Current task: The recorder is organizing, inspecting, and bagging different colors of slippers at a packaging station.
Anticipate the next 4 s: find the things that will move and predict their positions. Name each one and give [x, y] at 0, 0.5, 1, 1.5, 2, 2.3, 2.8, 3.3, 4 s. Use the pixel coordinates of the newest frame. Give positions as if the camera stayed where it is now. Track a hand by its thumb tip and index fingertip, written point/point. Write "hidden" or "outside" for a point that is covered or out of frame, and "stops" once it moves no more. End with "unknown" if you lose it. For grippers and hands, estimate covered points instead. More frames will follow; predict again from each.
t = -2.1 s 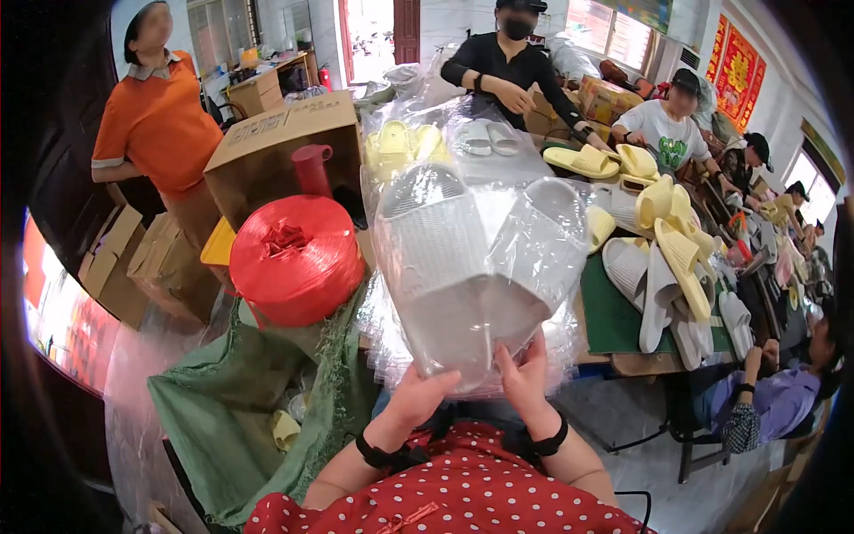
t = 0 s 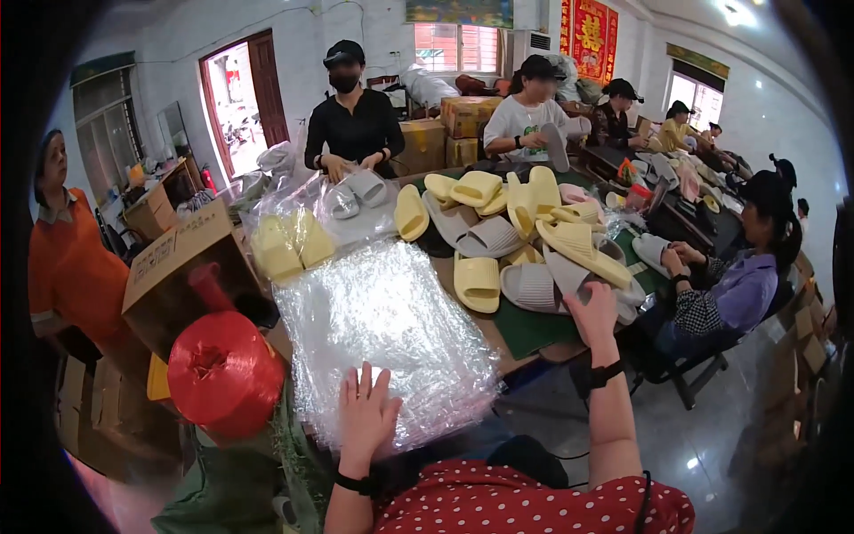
pair of yellow slippers: [582, 250] [582, 250] [582, 250] [581, 212] [514, 181] [373, 296] [397, 352] [399, 343] [404, 334]
gray slipper: [568, 276] [569, 285] [534, 248] [511, 291] stops
right hand: [571, 296]/[585, 289] [562, 276]/[573, 282] [510, 268]/[519, 269] [586, 251]/[596, 236] [559, 244]/[560, 213] [440, 341]/[415, 310] [438, 407]/[407, 389] [426, 371]/[427, 331] [402, 331]/[413, 330]

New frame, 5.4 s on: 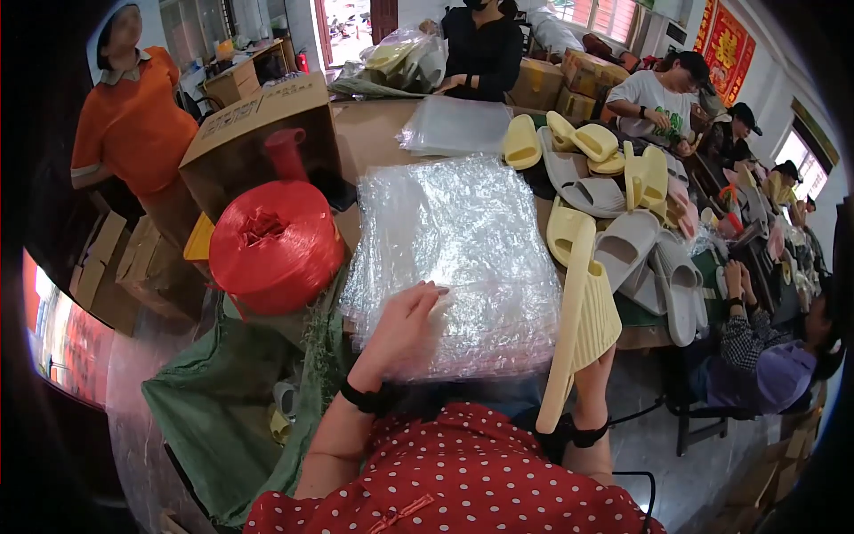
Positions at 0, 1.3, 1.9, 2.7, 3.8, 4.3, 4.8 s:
pair of yellow slippers: [582, 318] [508, 343] [483, 326] [451, 206] [457, 241] stops
clear plastic bag: [454, 267] [439, 258] [430, 255] [449, 220] [458, 262] stops
left hand: [435, 299]/[442, 292] [476, 333]/[497, 306] [480, 340]/[509, 320] [454, 333]/[488, 311] [370, 311]/[366, 285] [369, 299]/[372, 270] [387, 297]/[387, 300]
right hand: [576, 332]/[583, 309] [506, 356]/[516, 356] [484, 345]/[485, 336] [447, 212]/[461, 215] [556, 304]/[569, 283] [539, 287]/[547, 256] [525, 302]/[529, 294]

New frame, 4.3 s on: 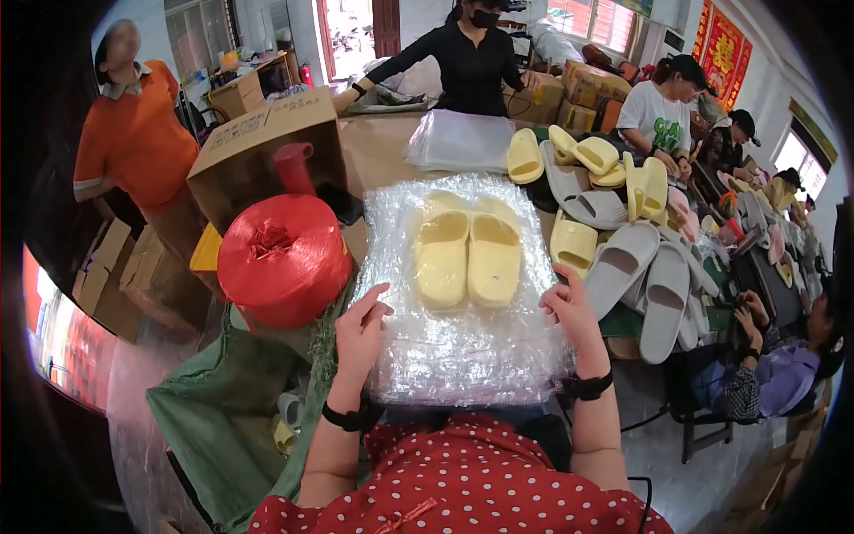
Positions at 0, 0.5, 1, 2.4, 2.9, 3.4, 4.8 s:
clear plastic bag: [466, 274] [467, 275] [471, 264] [465, 263] [467, 264] [467, 264] [476, 246]
left hand: [379, 311]/[382, 283] [396, 310]/[396, 312] [387, 298]/[394, 293] [398, 316]/[398, 311] [449, 323]/[451, 286] [436, 319]/[428, 277] [440, 310]/[441, 285]
right hand: [544, 299]/[552, 270] [531, 314]/[535, 307] [561, 294]/[554, 281] [542, 320]/[549, 303] [480, 319]/[492, 280] [487, 315]/[508, 281] [507, 313]/[536, 279]

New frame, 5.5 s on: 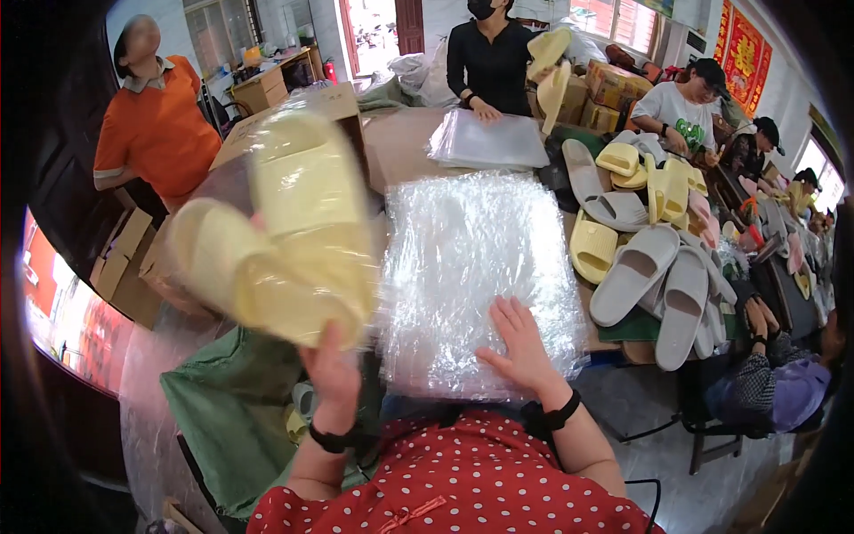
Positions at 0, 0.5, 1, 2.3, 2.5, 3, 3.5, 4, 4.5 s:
pair of yellow slippers: [283, 240] [281, 407] [290, 420] stops
gray slipper: [634, 275] [634, 275] [634, 275] [678, 265] [527, 277] [465, 299] [476, 291] [585, 290] [549, 355]
gray slipper: [682, 307] [682, 307] [682, 307] [715, 262] [534, 319] [520, 273] [529, 269] [605, 284] hidden
clear plastic bag: [283, 240] [281, 407] [290, 420] stops
clear plastic bag: [478, 280] [478, 280] [478, 280] [478, 280] [478, 280] [478, 280] [478, 280] [478, 280] [468, 266]
left hand: [328, 329]/[316, 307] [280, 407]/[285, 406] [444, 359]/[446, 319] [471, 350]/[468, 316] [471, 352]/[468, 319] [468, 354]/[463, 323] [468, 354]/[462, 318] [474, 340]/[467, 297] [472, 302]/[473, 290]
right hand: [478, 353]/[495, 306] [469, 354]/[490, 307] [474, 354]/[492, 306] [672, 295]/[678, 271] [553, 291]/[559, 264] [487, 294]/[500, 288] [496, 280]/[511, 283] [598, 288]/[598, 303] [567, 363]/[566, 345]

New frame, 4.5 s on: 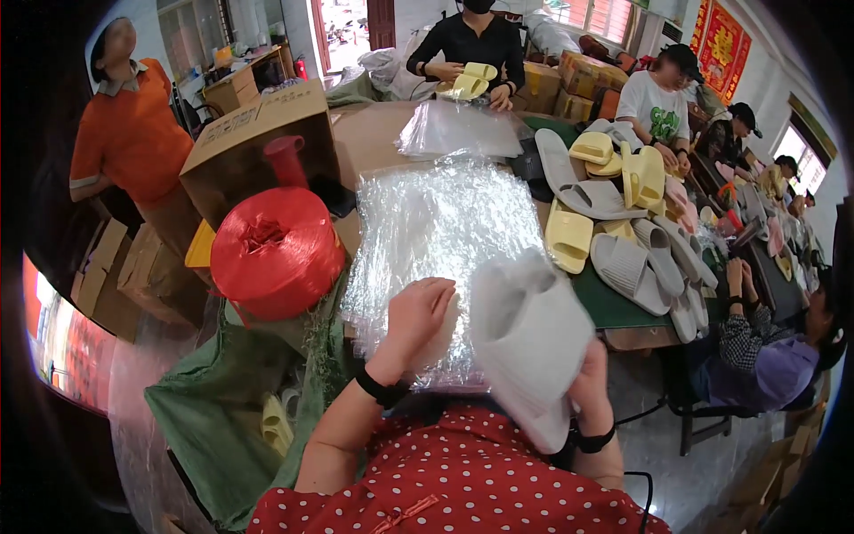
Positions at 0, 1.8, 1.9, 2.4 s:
gray slipper: [531, 347] [437, 238] [426, 253] [426, 253]
gray slipper: hidden [499, 230] [484, 246] [480, 260]
left hand: [450, 296]/[450, 284] [415, 327]/[436, 316] [416, 321]/[418, 287] [385, 324]/[373, 291]
right hand: [550, 354]/[549, 336] [461, 237]/[470, 245] [447, 253]/[464, 238] [538, 297]/[540, 287]

